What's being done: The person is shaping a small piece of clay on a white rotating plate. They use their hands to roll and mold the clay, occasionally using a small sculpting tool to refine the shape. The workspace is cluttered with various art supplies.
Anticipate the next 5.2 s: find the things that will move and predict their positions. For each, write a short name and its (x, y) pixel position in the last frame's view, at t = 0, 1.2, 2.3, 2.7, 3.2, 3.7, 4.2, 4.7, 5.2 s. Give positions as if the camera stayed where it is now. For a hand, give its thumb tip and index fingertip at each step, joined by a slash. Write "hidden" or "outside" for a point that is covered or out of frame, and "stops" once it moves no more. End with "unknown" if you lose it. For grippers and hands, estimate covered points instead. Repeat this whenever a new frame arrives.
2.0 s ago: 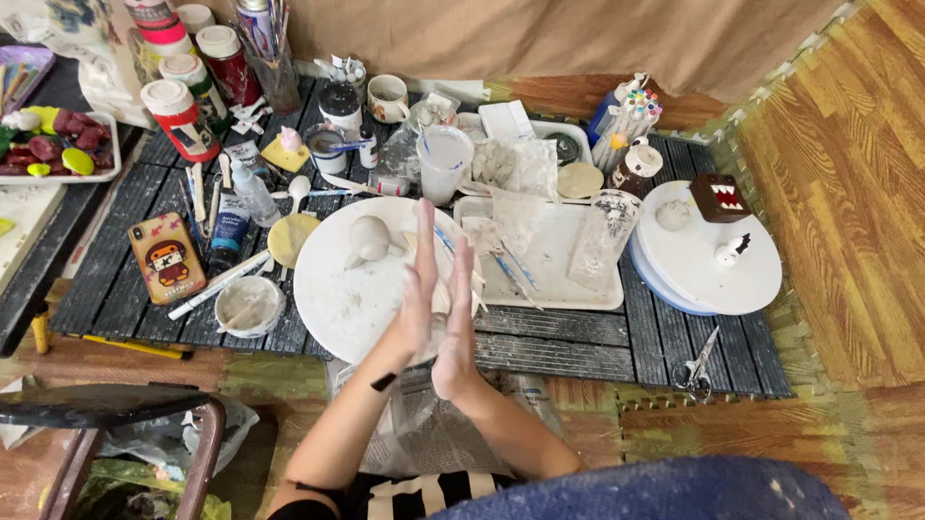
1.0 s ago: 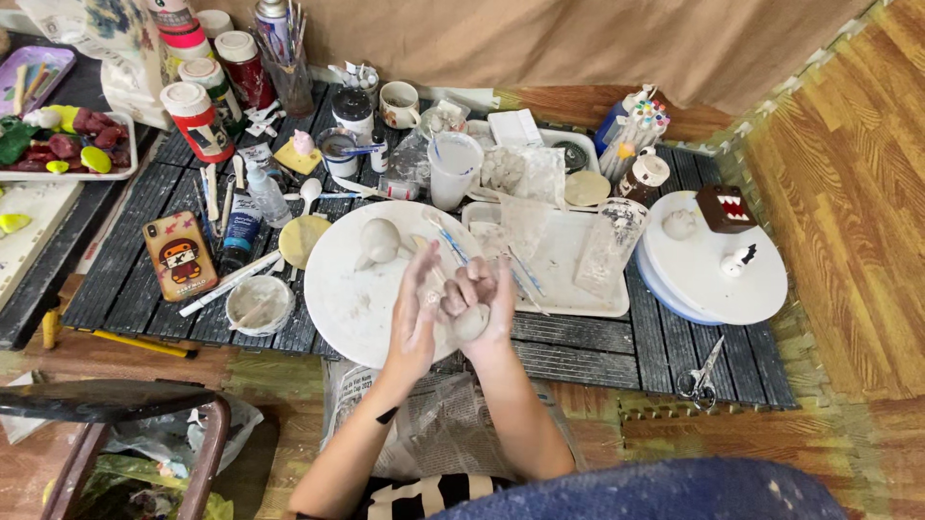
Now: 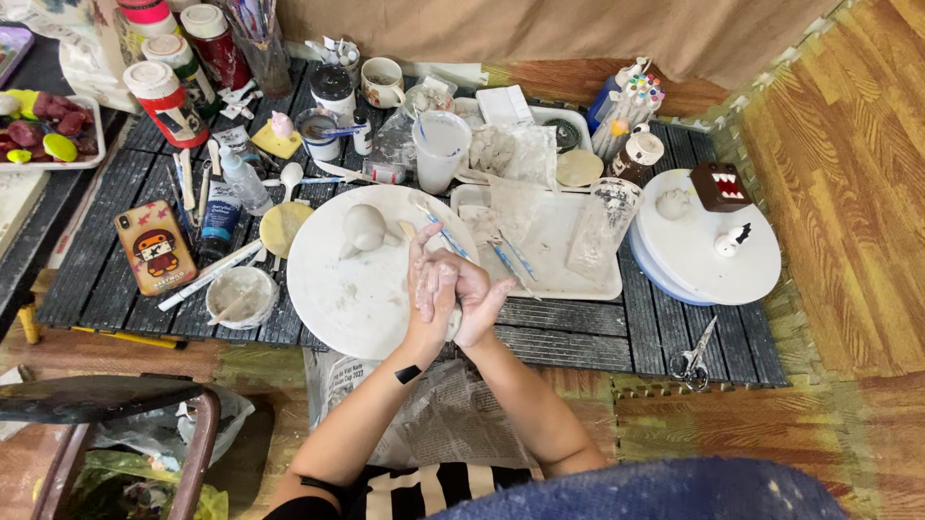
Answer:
small lump of gray clay: (452, 321) hidden (435, 294) (437, 290) (428, 303) (406, 306) (411, 335) (414, 334) (414, 314)
thin wooden sculpting stick: (230, 259) (230, 259) (230, 259) (230, 259) (230, 259) (230, 259) (246, 274) (263, 273) (310, 288)
left hand: (453, 268)/(437, 233) (430, 275)/(455, 242) (431, 297)/(429, 284) (432, 307)/(424, 287) (424, 307)/(416, 292) (277, 318)/(271, 312) (257, 261)/(255, 255) (268, 261)/(273, 256) (226, 219)/(220, 217)
right hand: (520, 281)/(424, 270) (456, 295)/(419, 295) (486, 257)/(446, 254) (438, 285)/(422, 270) (440, 283)/(442, 288) (396, 299)/(403, 286) (393, 330)/(399, 323) (398, 332)/(402, 324) (449, 302)/(445, 291)

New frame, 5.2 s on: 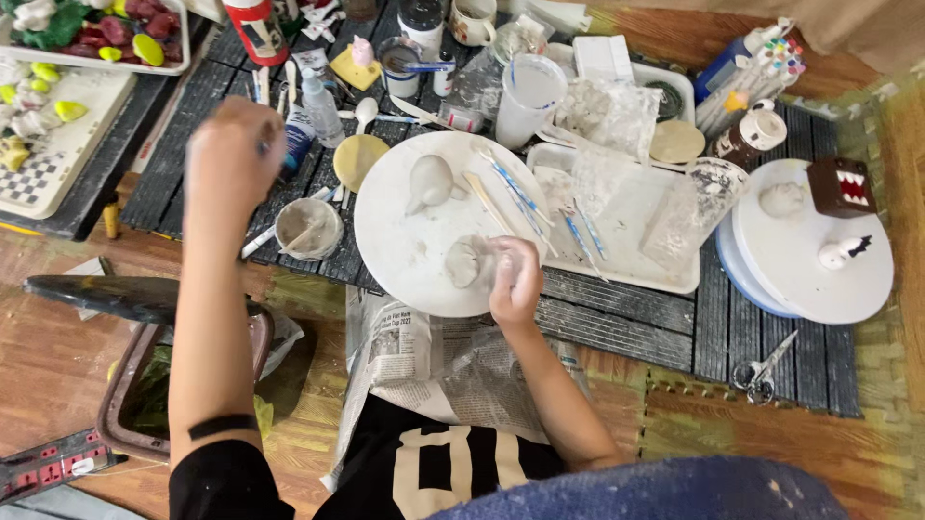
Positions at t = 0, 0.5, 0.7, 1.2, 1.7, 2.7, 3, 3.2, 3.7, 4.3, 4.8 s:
small lump of gray clay: (465, 261) (465, 261) (465, 261) (462, 259) (462, 259) hidden hidden hidden hidden (483, 255) (484, 249)
thin wooden sculpting stick: (366, 224) (448, 265) (456, 265) (460, 264) (459, 275) (483, 224) hidden hidden hidden (476, 265) (477, 267)
large white rotating plate: (451, 222) (451, 222) (451, 222) (451, 222) (451, 222) (461, 197) (462, 196) (464, 198) (466, 201) (466, 201) (462, 208)
left hand: (278, 135)/(271, 132) (447, 273)/(438, 264) (432, 275)/(431, 249) (452, 301)/(444, 263) (459, 318)/(443, 279) (522, 302)/(470, 218) (525, 294)/(467, 218) (528, 291)/(466, 216) (495, 299)/(469, 236) (479, 299)/(459, 281) (479, 314)/(465, 271)
right hand: (503, 253)/(501, 240) (469, 272)/(462, 247) (480, 279)/(470, 235) (455, 288)/(474, 240) (469, 311)/(474, 267) (481, 212)/(483, 168) (471, 197)/(478, 153) (466, 189)/(472, 141) (479, 220)/(480, 177) (494, 298)/(497, 249) (490, 300)/(487, 250)

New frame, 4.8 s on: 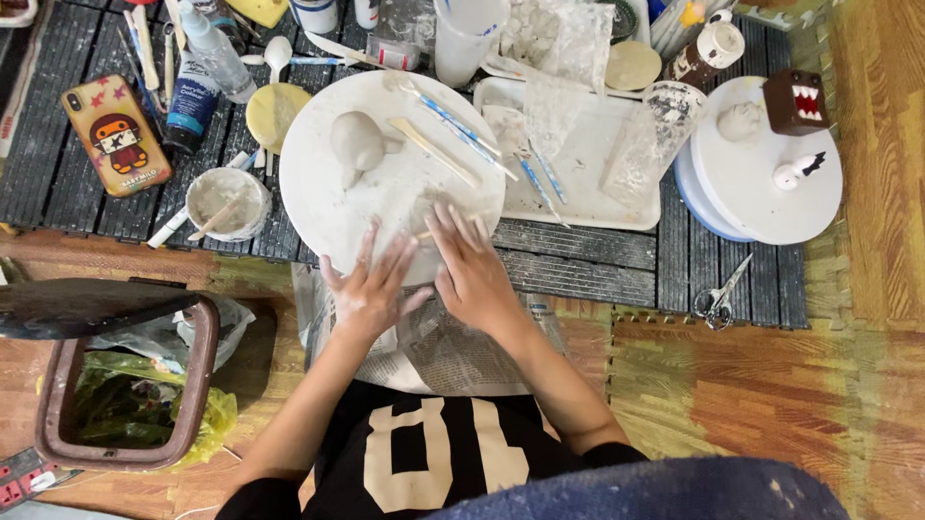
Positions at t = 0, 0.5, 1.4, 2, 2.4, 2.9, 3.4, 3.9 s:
thin wooden sculpting stick: (423, 235) (416, 226) (435, 242) (473, 217) (495, 202) (478, 211) (456, 205) (444, 182)
left hand: (432, 283)/(412, 238) (420, 275)/(401, 229) (437, 290)/(414, 249) (434, 254)/(428, 220) (444, 250)/(440, 211) (424, 208)/(413, 220) (424, 275)/(409, 221) (392, 259)/(411, 219)
right hand: (442, 270)/(433, 215) (428, 277)/(428, 220) (459, 267)/(454, 226) (493, 241)/(491, 229) (503, 228)/(496, 219) (488, 234)/(479, 229) (475, 228)/(478, 214) (431, 293)/(434, 237)

